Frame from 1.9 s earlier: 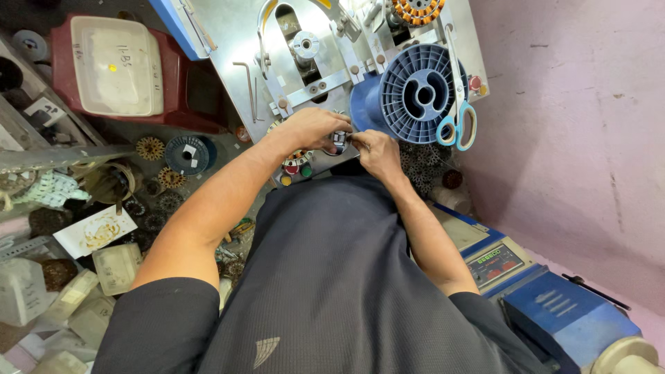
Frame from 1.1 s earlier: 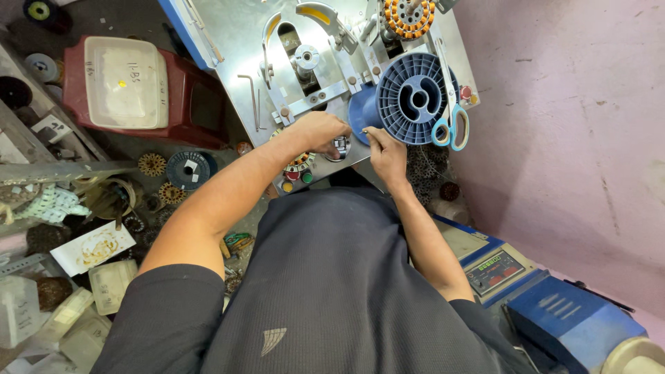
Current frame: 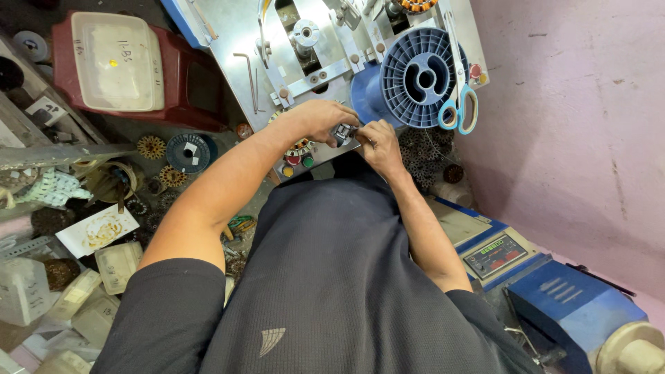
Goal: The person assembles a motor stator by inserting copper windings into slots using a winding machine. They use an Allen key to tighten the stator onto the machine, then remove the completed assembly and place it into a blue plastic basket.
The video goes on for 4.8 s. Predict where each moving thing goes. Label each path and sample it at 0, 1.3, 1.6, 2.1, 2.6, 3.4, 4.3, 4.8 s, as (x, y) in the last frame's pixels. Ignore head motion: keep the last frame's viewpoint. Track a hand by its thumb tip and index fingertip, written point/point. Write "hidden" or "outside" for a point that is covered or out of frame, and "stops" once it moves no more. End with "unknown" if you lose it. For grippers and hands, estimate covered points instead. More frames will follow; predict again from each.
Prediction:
cylindrical metal housing: (343, 133) (346, 135) (351, 133) (354, 129) (353, 137) (325, 80) outside outside
left hand: (331, 149)/(357, 127) (337, 141)/(357, 123) (337, 139)/(358, 123) (351, 141)/(354, 112) (346, 123)/(348, 143) (348, 98)/(301, 62) outside outside
right hand: (358, 137)/(358, 135) (373, 137)/(363, 129) (373, 135)/(365, 128) (432, 111)/(432, 108) (450, 60)/(448, 64) (363, 74)/(350, 56) outside outside

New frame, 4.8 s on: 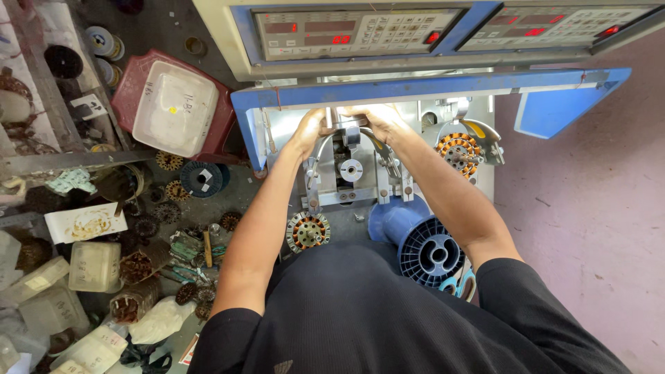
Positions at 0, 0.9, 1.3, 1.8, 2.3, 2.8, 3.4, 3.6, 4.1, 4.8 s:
cylindrical metal housing: (348, 122) (345, 119) (342, 110) stops
small silver screw: (359, 217) (359, 217) (359, 217) (359, 217) (359, 210) (342, 231) (327, 218) (327, 201) hidden hidden
left hand: (325, 108)/(338, 107) (327, 96)/(333, 104) (326, 92)/(330, 96) (293, 239)/(294, 235) (341, 265)/(342, 259) (348, 258)/(345, 250) (328, 240)/(326, 236) (324, 215)/(323, 204) (321, 92)/(319, 85) (328, 92)/(326, 79)
right hand: (344, 111)/(346, 102) (338, 85)/(337, 78) (333, 89)/(334, 81) (375, 257)/(377, 247) (357, 233)/(358, 233) (347, 253)/(353, 254) (335, 239)/(333, 236) (327, 220)/(330, 216) (359, 70)/(358, 71) (374, 85)/(377, 81)

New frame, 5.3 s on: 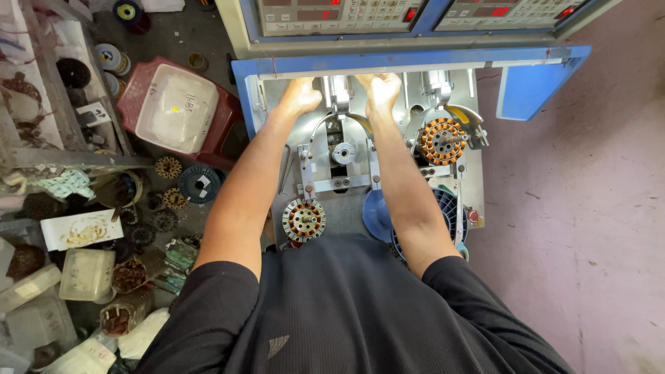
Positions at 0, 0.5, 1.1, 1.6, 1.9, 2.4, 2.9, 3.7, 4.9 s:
left hand: (314, 92)/(322, 70) (310, 96)/(324, 68) (311, 93)/(321, 71) (309, 93)/(321, 70) (310, 93)/(320, 71) (311, 92)/(319, 71) (311, 92)/(317, 71) (311, 91)/(319, 70) (345, 102)/(329, 62)
right hand: (365, 70)/(368, 63) (341, 70)/(350, 76) (339, 67)/(345, 77) (335, 67)/(344, 74) (337, 66)/(345, 72) (338, 66)/(346, 70) (338, 67)/(346, 69) (337, 66)/(345, 69) (345, 116)/(350, 102)

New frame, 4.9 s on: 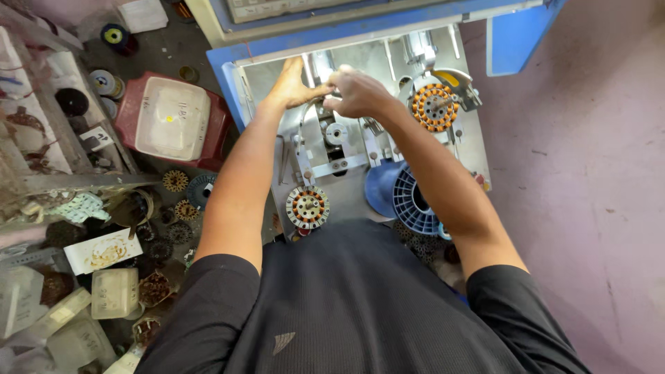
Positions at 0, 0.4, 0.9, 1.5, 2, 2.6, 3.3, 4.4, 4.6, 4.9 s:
small Allen key: hidden hidden (444, 162) (450, 113) hidden hidden hidden (350, 203) (348, 204) (367, 191)
left hand: (329, 85)/(307, 47) (332, 87)/(307, 46) (336, 92)/(319, 67) (327, 102)/(300, 56) (330, 92)/(298, 53) (332, 92)/(303, 52) (335, 92)/(304, 52) (322, 217)/(316, 210) (311, 218)/(306, 213) (324, 215)/(317, 210)
right hand: (327, 97)/(331, 82) (512, 154)/(512, 145) (447, 172)/(453, 169) (462, 130)/(454, 118) (317, 50)/(315, 47) (327, 44)/(324, 37) (323, 48)/(325, 51) (347, 212)/(352, 210) (350, 211)/(356, 202) (363, 201)/(369, 191)

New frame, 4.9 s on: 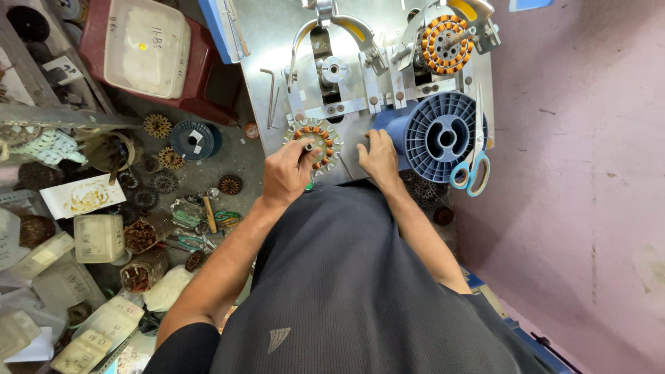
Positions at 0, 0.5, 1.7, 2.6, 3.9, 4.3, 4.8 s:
pale stator with inner copper windings: (313, 146) (337, 76) (327, 68) stops
small Allen key: (365, 138) (339, 160) stops
left hand: (317, 147)/(310, 141) (348, 76)/(340, 64) (347, 86)/(293, 42) (344, 90)/(290, 41) (342, 97)/(293, 47) (342, 87)/(291, 52) (340, 85)/(293, 60)
right hand: (359, 146)/(366, 135) (358, 96)/(358, 85) (322, 38)/(339, 36) (334, 78)/(336, 73) (335, 66)/(335, 62) (331, 80)/(336, 63) (333, 85)/(336, 63)

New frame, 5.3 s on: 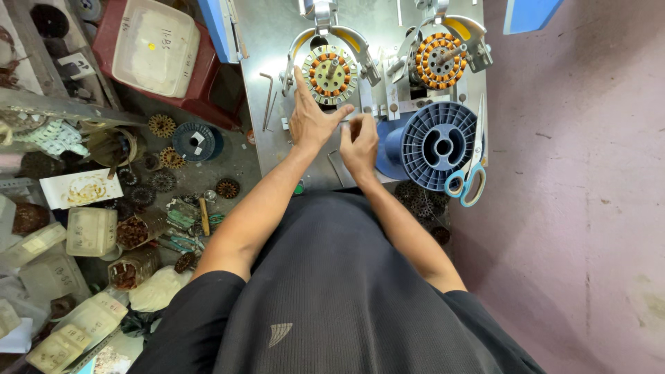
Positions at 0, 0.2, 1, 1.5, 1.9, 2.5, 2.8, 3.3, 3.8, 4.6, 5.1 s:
small Allen key: (335, 167) (333, 142) (344, 114) (345, 108) (349, 101) (355, 96) (359, 103) (361, 101) (363, 99) (350, 117) (342, 121)
left hand: (348, 107)/(292, 66) (332, 122)/(308, 101) (333, 102)/(334, 97) (331, 94)/(329, 91) (334, 95)/(333, 90) (328, 95)/(309, 79) (353, 88)/(310, 27) (353, 88)/(308, 32) (355, 87)/(309, 31) (334, 95)/(338, 94) (327, 90)/(331, 88)
right hand: (343, 126)/(350, 123) (332, 155)/(336, 145) (346, 127)/(346, 122) (342, 120)/(347, 107) (346, 114)/(351, 96) (366, 96)/(359, 95) (366, 98)/(362, 102) (370, 90)/(366, 100) (374, 83)/(373, 99) (362, 111)/(355, 123) (348, 118)/(342, 124)

